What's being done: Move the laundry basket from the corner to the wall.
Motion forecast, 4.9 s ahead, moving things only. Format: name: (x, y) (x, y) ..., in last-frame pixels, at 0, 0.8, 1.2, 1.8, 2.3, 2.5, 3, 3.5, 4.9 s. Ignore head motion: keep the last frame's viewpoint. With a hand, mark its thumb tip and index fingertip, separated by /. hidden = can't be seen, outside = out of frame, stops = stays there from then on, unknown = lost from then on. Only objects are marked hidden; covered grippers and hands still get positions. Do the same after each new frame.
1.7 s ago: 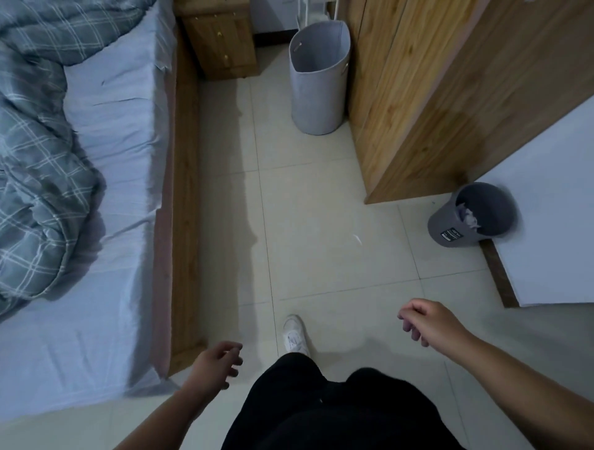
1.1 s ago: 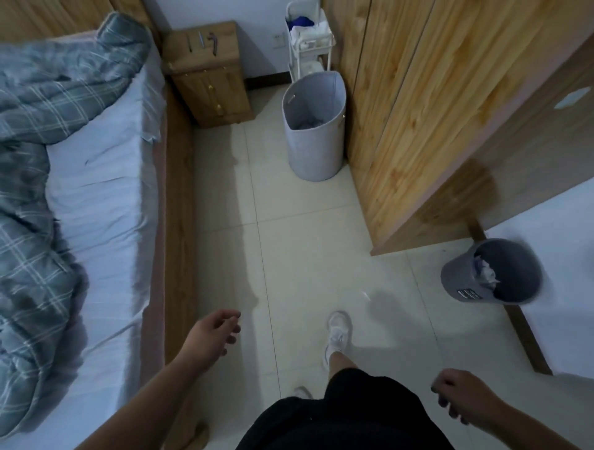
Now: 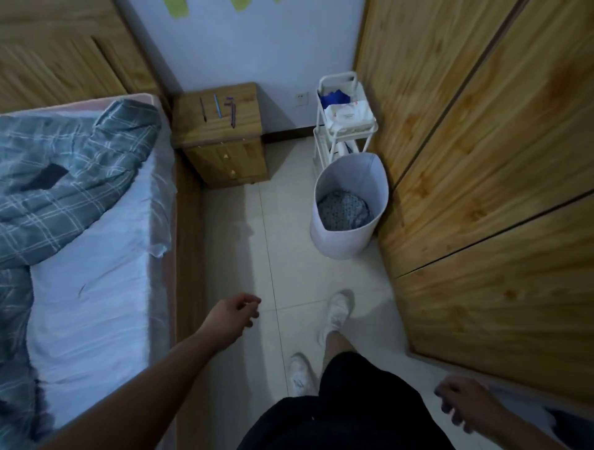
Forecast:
gray fabric laundry basket: (348, 205) (348, 205) (348, 205) (348, 209) (343, 207) (342, 200) (338, 198) (349, 277) outside
left hand: (254, 304)/(260, 303) (243, 218)/(247, 220) (269, 154)/(272, 158) (328, 178)/(321, 175) (310, 171)/(315, 172) (310, 153)/(312, 155) (303, 123)/(306, 129) (389, 182)/(372, 187) outside
right hand: (443, 394)/(443, 405) (389, 187)/(385, 192) (381, 180)/(376, 183) (377, 210)/(378, 214) (377, 210)/(376, 210) (381, 199)/(381, 199) (406, 206)/(399, 206) (356, 369)/(348, 351) outside

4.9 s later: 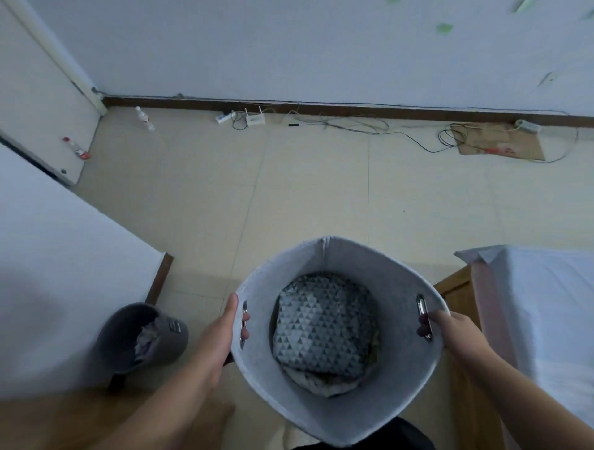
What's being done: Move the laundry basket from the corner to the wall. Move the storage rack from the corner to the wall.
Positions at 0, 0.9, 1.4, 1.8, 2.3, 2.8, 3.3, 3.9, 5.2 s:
gray fabric laundry basket: (336, 338) (308, 145) (305, 84) (303, 45) (285, 23) (282, 15) (276, 45) (276, 76) (262, 19)
left hand: (233, 293)/(255, 319) (234, 137)/(250, 157) (246, 79)/(257, 100) (249, 41)/(260, 61) (238, 17)/(250, 39) (243, 9)/(251, 27) (247, 44)/(251, 57) (253, 84)/(255, 88) (239, 49)/(240, 49)
right hand: (430, 316)/(419, 325) (376, 141)/(371, 151) (360, 89)/(360, 87) (350, 49)/(349, 48) (332, 24)/(326, 28) (319, 19)/(316, 19) (305, 46)/(302, 50) (302, 76)/(300, 78) (267, 16)/(274, 12)

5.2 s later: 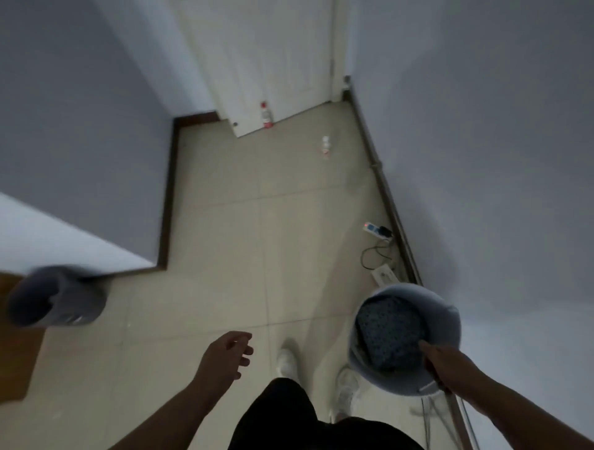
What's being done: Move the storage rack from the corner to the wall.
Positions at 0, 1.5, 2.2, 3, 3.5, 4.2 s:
left hand: (244, 343)/(252, 342) outside outside outside outside outside
right hand: (424, 345)/(430, 373) outside outside outside outside outside

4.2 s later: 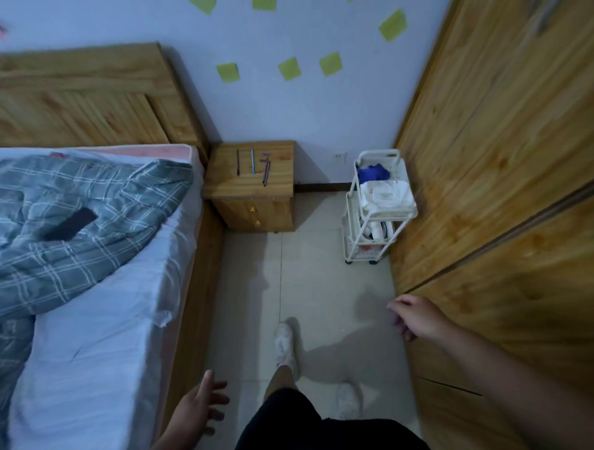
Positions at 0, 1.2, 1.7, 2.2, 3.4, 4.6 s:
white tiered storage rack: (379, 204) (379, 204) (379, 204) (371, 213) (362, 258) outside
left hand: (208, 372)/(224, 390) (299, 165)/(299, 171) unknown
right hand: (392, 308)/(392, 318) (424, 176)/(420, 181) (416, 177)/(411, 181) (392, 198)/(397, 212) (359, 252)/(362, 246) outside

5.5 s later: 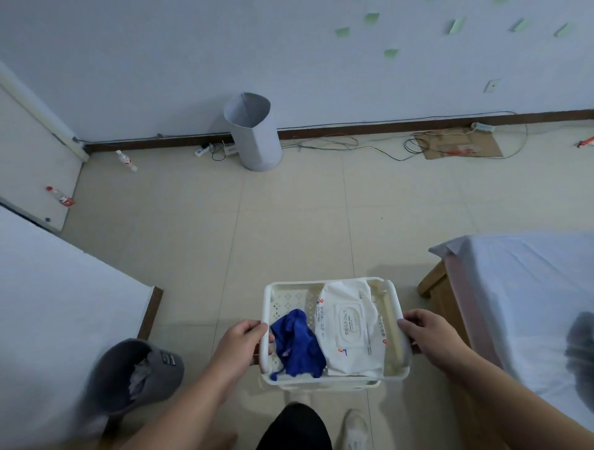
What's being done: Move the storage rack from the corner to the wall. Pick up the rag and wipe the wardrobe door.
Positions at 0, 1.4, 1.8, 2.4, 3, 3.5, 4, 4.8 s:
white tiered storage rack: (334, 332) (306, 133) (301, 108) (305, 94) (307, 112) (308, 114) (305, 118) (305, 118)
blue rag: (297, 345) (297, 345) (297, 345) (297, 345) (297, 345) (297, 345) (285, 87) (289, 64)
left hand: (262, 326)/(270, 332) (265, 106)/(270, 109) (261, 78)/(265, 79) (274, 63)/(277, 61) (281, 87)/(283, 87) (279, 86)/(281, 86) (275, 86)/(275, 88) (263, 74)/(266, 75)
right hand: (398, 320)/(394, 322) (335, 97)/(333, 98) (323, 71)/(321, 72) (325, 57)/(324, 58) (323, 80)/(323, 83) (322, 82)/(322, 84) (288, 86)/(287, 85) (291, 64)/(289, 62)

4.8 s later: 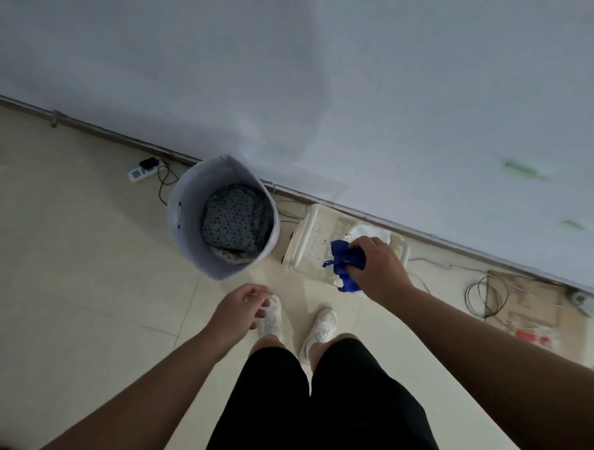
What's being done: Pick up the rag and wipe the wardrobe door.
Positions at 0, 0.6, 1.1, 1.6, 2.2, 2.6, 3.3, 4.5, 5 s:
blue rag: (345, 264) (352, 298) (251, 449) outside outside outside outside hidden hidden
left hand: (263, 294)/(270, 294) outside/(202, 441) outside outside outside outside outside unknown
right hand: (351, 270)/(348, 253) (355, 294)/(355, 297) outside/(240, 446) outside outside outside outside unknown

